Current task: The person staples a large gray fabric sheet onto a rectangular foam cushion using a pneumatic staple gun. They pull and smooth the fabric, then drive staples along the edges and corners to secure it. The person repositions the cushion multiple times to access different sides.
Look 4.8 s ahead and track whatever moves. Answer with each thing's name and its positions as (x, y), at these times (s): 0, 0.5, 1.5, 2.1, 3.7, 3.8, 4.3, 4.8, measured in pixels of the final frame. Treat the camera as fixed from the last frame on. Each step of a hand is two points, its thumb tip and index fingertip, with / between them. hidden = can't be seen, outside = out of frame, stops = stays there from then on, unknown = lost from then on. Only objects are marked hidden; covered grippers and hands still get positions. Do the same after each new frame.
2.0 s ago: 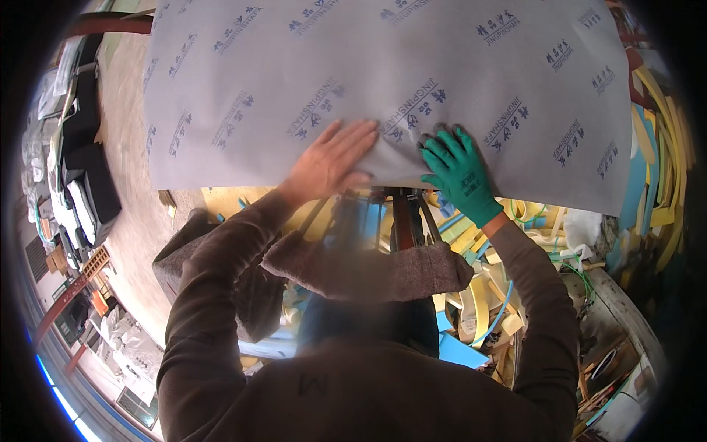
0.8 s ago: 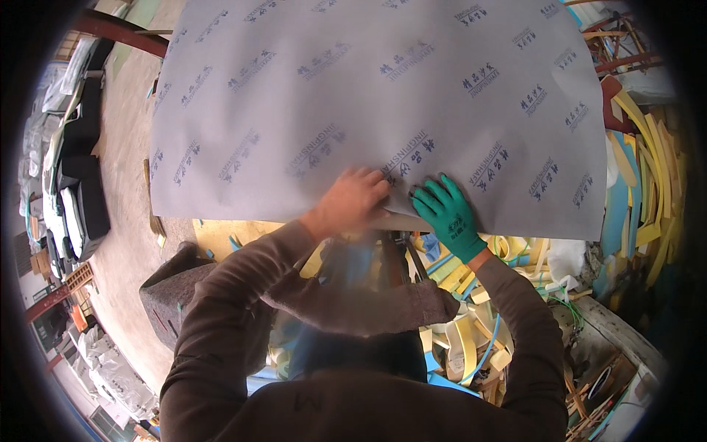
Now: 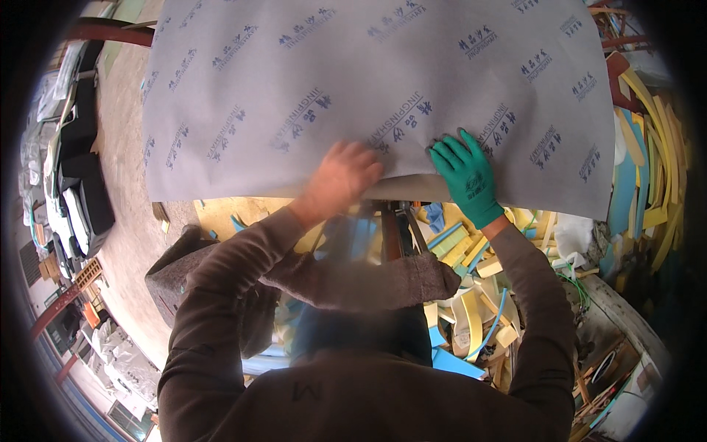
gray printed fabric sheet: (376, 57) (367, 46) (373, 61) (370, 62) (368, 38) (368, 36) (374, 55) (372, 68)
left hand: (365, 181)/(369, 173) (321, 172)/(324, 168) (342, 185)/(336, 177) (363, 169)/(362, 161) (359, 181)/(369, 169) (359, 182)/(369, 169) (366, 190)/(372, 172) (376, 204)/(384, 175)
right hand: (443, 167)/(434, 147) (442, 173)/(430, 154) (426, 174)/(416, 156) (419, 174)/(416, 148) (421, 176)/(413, 161) (421, 176)/(413, 161) (415, 178)/(409, 168) (417, 206)/(410, 187)

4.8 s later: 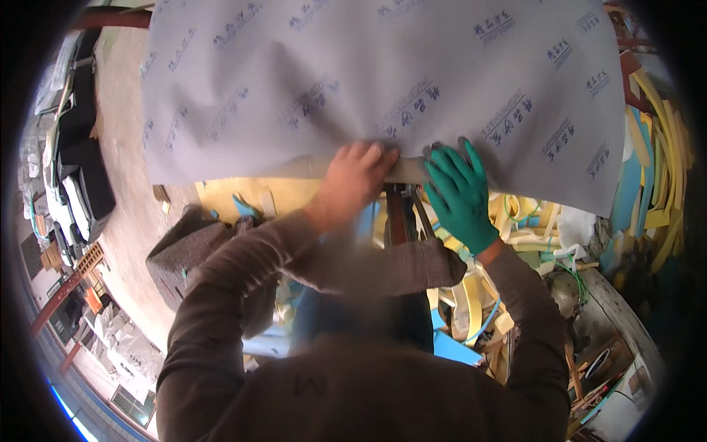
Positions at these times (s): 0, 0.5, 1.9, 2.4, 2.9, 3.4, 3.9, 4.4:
gray printed fabric sheet: (383, 46) (372, 55) (333, 34) (332, 34) (316, 22) (329, 14) (308, 51) (290, 47)
pneumatic staple gun: hidden hidden (442, 175) (438, 181) (425, 174) (443, 241) (342, 380) (332, 359)
left hand: (383, 187)/(392, 156) (384, 189)/(394, 155) (396, 187)/(407, 156) (387, 187)/(401, 158) (361, 188)/(366, 169) (167, 171)/(167, 167) (165, 154)/(166, 154) (164, 154)/(168, 156)
right hand: (426, 191)/(420, 171) (381, 186)/(378, 174) (427, 179)/(434, 182) (422, 182)/(424, 186) (410, 167)/(410, 171) (427, 243)/(431, 229) (338, 370)/(339, 367) (320, 349)/(328, 346)

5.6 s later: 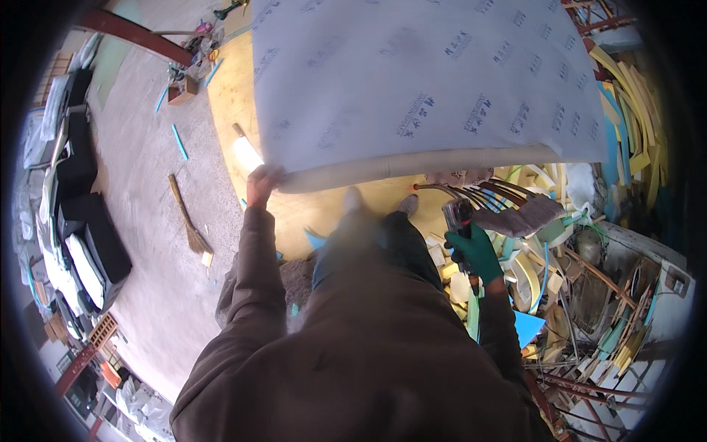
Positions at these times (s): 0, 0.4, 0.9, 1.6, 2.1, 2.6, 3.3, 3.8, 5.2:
gray printed fabric sheet: (420, 57) (417, 44) (420, 48) (421, 54) (405, 53) (407, 55) (462, 61) (528, 84) (581, 84)
pneumatic staple gun: (461, 230) (378, 165) (367, 176) (375, 179) (357, 179) (344, 178) (511, 289) (562, 303) (608, 145)
left hand: (277, 168)/(279, 170) (283, 167)/(282, 172) (280, 169)/(275, 174) (324, 164)/(323, 171) (326, 166)/(322, 171) (323, 163)/(319, 169) (352, 145)/(346, 147) (525, 144)/(529, 135) (594, 159)/(595, 155)
right hand: (449, 234)/(450, 229) (369, 161)/(369, 165) (353, 179)/(356, 182) (360, 186)/(364, 184) (346, 184)/(350, 184) (337, 183)/(344, 183) (507, 298)/(505, 289) (557, 308)/(559, 305) (607, 142)/(603, 144)

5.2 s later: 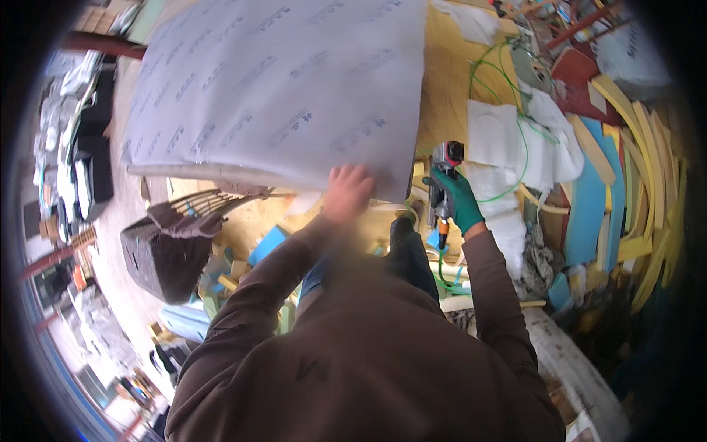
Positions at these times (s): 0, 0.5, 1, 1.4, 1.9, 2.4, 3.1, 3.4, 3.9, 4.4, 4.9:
gray printed fabric sheet: (282, 72) (274, 80) (277, 86) (276, 73) (273, 70) (282, 79) (272, 84) (268, 72) (273, 79) (274, 67) (274, 81)
pneumatic staple gun: (444, 177) (440, 150) (446, 161) (441, 164) (435, 174) (436, 170) (435, 173) (433, 174) (445, 177) (393, 188) (394, 194)
left hand: (368, 194)/(368, 187) (384, 196)/(381, 188) (275, 152)/(283, 157) (329, 163)/(332, 167) (337, 165)/(341, 168) (369, 174)/(370, 176) (337, 169)/(338, 175) (356, 180)/(358, 171) (364, 193)/(368, 179) (369, 203)/(377, 184) (370, 213)/(378, 190)
right hand: (433, 170)/(432, 175) (423, 151)/(430, 148) (430, 161)/(437, 155) (426, 165)/(433, 160) (421, 174)/(427, 169) (420, 174)/(428, 169) (420, 175)/(428, 172) (420, 177)/(430, 174) (433, 180)/(438, 177) (386, 193)/(389, 192) (383, 199)/(392, 195)

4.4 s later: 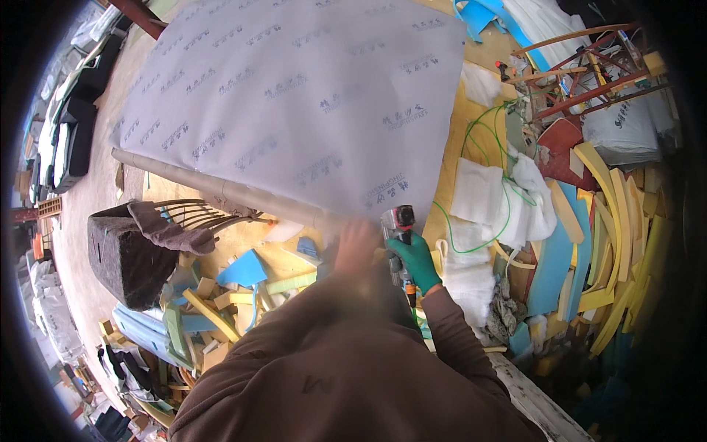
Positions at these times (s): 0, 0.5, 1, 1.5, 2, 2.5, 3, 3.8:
gray printed fabric sheet: (304, 91) (298, 105) (294, 102) (292, 104) (287, 107) (289, 105) (290, 103) (268, 99)
pneumatic staple gun: (399, 238) (394, 242) (396, 244) (391, 244) (393, 242) (404, 240) (413, 284) (348, 253)
left hand: (370, 248)/(381, 231) (367, 257)/(379, 236) (339, 235)/(347, 220) (348, 241)/(357, 221) (283, 202)/(283, 189) (270, 188)/(268, 187) (263, 182)/(267, 183) (272, 190)/(276, 191)
right hand: (392, 242)/(393, 241) (385, 246)/(390, 243) (384, 248)/(387, 247) (377, 248)/(382, 248) (381, 243)/(383, 246) (392, 238)/(392, 242) (405, 281)/(404, 287) (335, 252)/(337, 254)

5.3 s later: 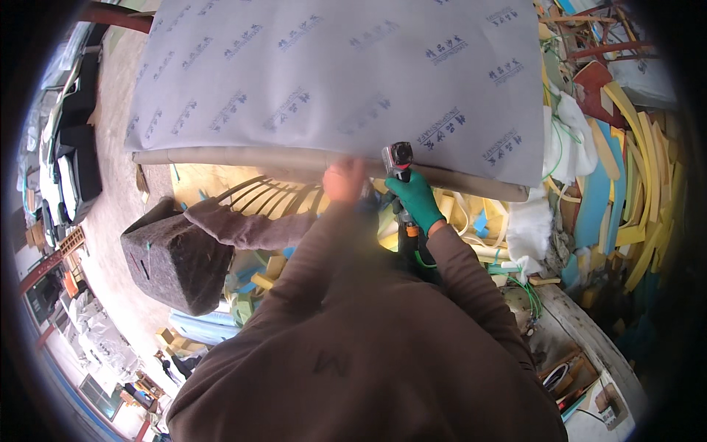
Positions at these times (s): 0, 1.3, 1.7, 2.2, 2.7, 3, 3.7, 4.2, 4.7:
gray printed fabric sheet: (345, 53) (354, 55) (338, 54) (320, 58) (313, 56) (320, 52) (282, 46) (248, 54) (229, 59)
pneumatic staple gun: (400, 177) (477, 196) (447, 187) (380, 162) (348, 160) (389, 189) (385, 260) (274, 199) (277, 164)
left hand: (360, 165)/(358, 164) (433, 192)/(446, 168) (401, 190)/(408, 162) (330, 176)/(329, 150) (313, 172)/(321, 148) (242, 168)/(240, 140) (207, 155)/(205, 132) (209, 160)/(217, 140) (212, 164)/(219, 143)
right hand: (387, 180)/(391, 181) (467, 189)/(466, 191) (435, 182)/(436, 185) (364, 163)/(369, 165) (332, 165)/(343, 173) (377, 190)/(378, 191) (372, 259)/(377, 255) (265, 200)/(273, 199) (268, 159)/(272, 166)

